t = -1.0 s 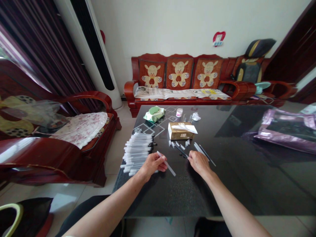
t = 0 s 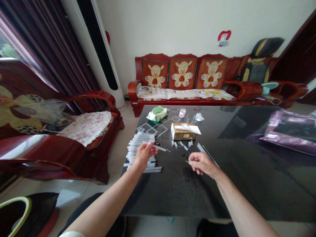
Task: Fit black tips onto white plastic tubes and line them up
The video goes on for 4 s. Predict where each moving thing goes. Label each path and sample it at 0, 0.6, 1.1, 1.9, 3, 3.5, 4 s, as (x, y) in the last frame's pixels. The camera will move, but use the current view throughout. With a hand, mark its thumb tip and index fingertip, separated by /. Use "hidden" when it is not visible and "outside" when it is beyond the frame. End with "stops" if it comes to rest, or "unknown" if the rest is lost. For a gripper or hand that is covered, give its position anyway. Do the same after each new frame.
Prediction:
white plastic pen tube: (157, 147) (161, 151) (167, 157) (164, 154) stops
small black pen tip: hidden hidden hidden (185, 156) (177, 157) stops
left hand: (152, 142)/(153, 144) (158, 145)/(158, 148) (165, 152)/(165, 154) (162, 149)/(163, 151) stops
right hand: (189, 162)/(190, 164) (187, 163)/(188, 166) (186, 157)/(182, 155) (184, 157)/(184, 157) (179, 159)/(179, 157) (178, 158)/(178, 158) (179, 155)/(177, 159)

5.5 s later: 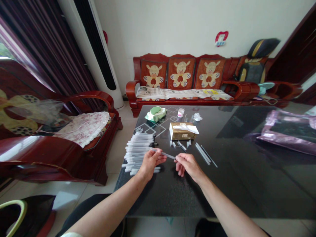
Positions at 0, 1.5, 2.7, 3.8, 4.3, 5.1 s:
white plastic pen tube: (164, 153) (165, 158) (166, 164) (168, 167) (169, 160) (170, 161)
small black pen tip: (176, 158) hidden (164, 180) (162, 183) hidden hidden
translucent pen cap: hidden hidden (184, 148) (186, 149) (181, 153) (177, 158)
left hand: (162, 150)/(161, 151) (166, 154)/(165, 155) (169, 158)/(172, 159) (172, 161)/(174, 164) (171, 161)/(173, 162) (171, 162)/(172, 165)
right hand: (177, 156)/(175, 161) (171, 165)/(173, 171) (185, 154)/(183, 150) (186, 151)/(186, 152) (183, 153)/(181, 151) (180, 157)/(177, 155)

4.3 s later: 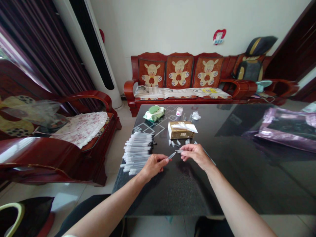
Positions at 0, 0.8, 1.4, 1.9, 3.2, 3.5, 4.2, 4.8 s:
white plastic pen tube: (168, 159) (169, 160) (169, 161) (169, 161) (165, 164) (163, 167) hidden hidden
translucent pen cap: (180, 151) (176, 156) (176, 158) (175, 158) hidden hidden hidden hidden
left hand: (169, 160)/(171, 161) (169, 161)/(171, 164) (169, 162)/(170, 167) (168, 161)/(168, 168) (160, 161)/(164, 158) (160, 165)/(163, 166) (138, 161)/(142, 161) (142, 159)/(143, 157)
right hand: (181, 152)/(180, 150) (178, 156)/(176, 154) (177, 156)/(175, 159) (175, 156)/(174, 159) (169, 169)/(169, 171) (168, 168)/(167, 169) unknown

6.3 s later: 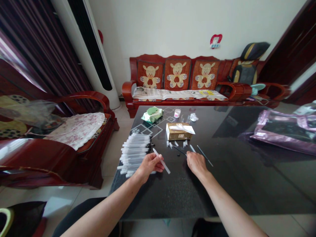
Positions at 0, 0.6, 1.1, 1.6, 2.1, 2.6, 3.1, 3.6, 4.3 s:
white plastic pen tube: (162, 161) (157, 156) (149, 147) (151, 148) (157, 154) (161, 158) (158, 156) (160, 157) (158, 154)
thin black ink refill: (181, 152) (187, 156) (170, 158) (168, 158) (165, 159) hidden hidden hidden hidden
small black pen tip: (178, 155) (178, 155) (178, 155) (178, 155) (178, 155) (178, 155) (178, 155) (178, 155) (170, 158)
left hand: (163, 154)/(163, 160) (158, 151)/(159, 155) (147, 143)/(148, 144) (148, 143)/(150, 146) (157, 149)/(158, 152) (159, 155)/(161, 155) (158, 154)/(159, 154) (159, 154)/(159, 155) (157, 151)/(156, 152)
right hand: (186, 158)/(188, 156) (189, 157)/(189, 159) (182, 166)/(181, 167) (182, 167)/(181, 169) (177, 166)/(176, 166) (170, 163)/(172, 163) (188, 151)/(187, 154) (179, 156)/(177, 157) (171, 160)/(170, 158)

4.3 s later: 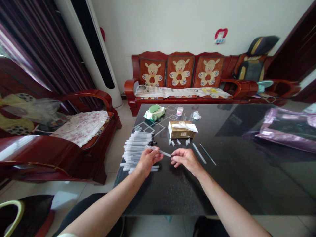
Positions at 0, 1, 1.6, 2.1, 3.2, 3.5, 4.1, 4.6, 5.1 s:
white plastic pen tube: (160, 151) (160, 151) (161, 152) (161, 152) (161, 152) (161, 152) (162, 152) (180, 143) (182, 141)
left hand: (160, 149)/(158, 150) (161, 149)/(160, 149) (161, 149)/(160, 150) (160, 149)/(160, 150) (161, 150)/(160, 150) (161, 149)/(160, 150) (162, 150)/(161, 150) (168, 151)/(171, 145) (169, 144)/(172, 144)
right hand: (173, 157)/(172, 156) (172, 157)/(173, 155) (174, 153)/(172, 159) (173, 155)/(172, 160) (174, 154)/(172, 159) (174, 154)/(172, 161) (173, 154)/(171, 161) (184, 148)/(182, 152) (186, 147)/(184, 151)

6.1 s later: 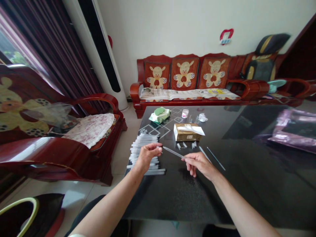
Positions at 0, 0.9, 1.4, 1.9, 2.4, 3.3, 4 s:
white plastic pen tube: (174, 153) (172, 155) (171, 157) (172, 159) (173, 159) (174, 167) hidden
translucent pen cap: (160, 146) (161, 149) (164, 154) (164, 154) (165, 154) hidden hidden
left hand: (162, 148)/(162, 145) (163, 148)/(163, 147) (167, 151)/(167, 151) (166, 151)/(168, 153) (166, 151)/(168, 154) (177, 169)/(182, 169) (143, 148)/(145, 147)
right hand: (185, 159)/(182, 160) (185, 162)/(181, 163) (178, 161)/(176, 165) (177, 164)/(174, 165) (177, 163)/(175, 167) (178, 167)/(179, 174) (185, 159)/(183, 165)

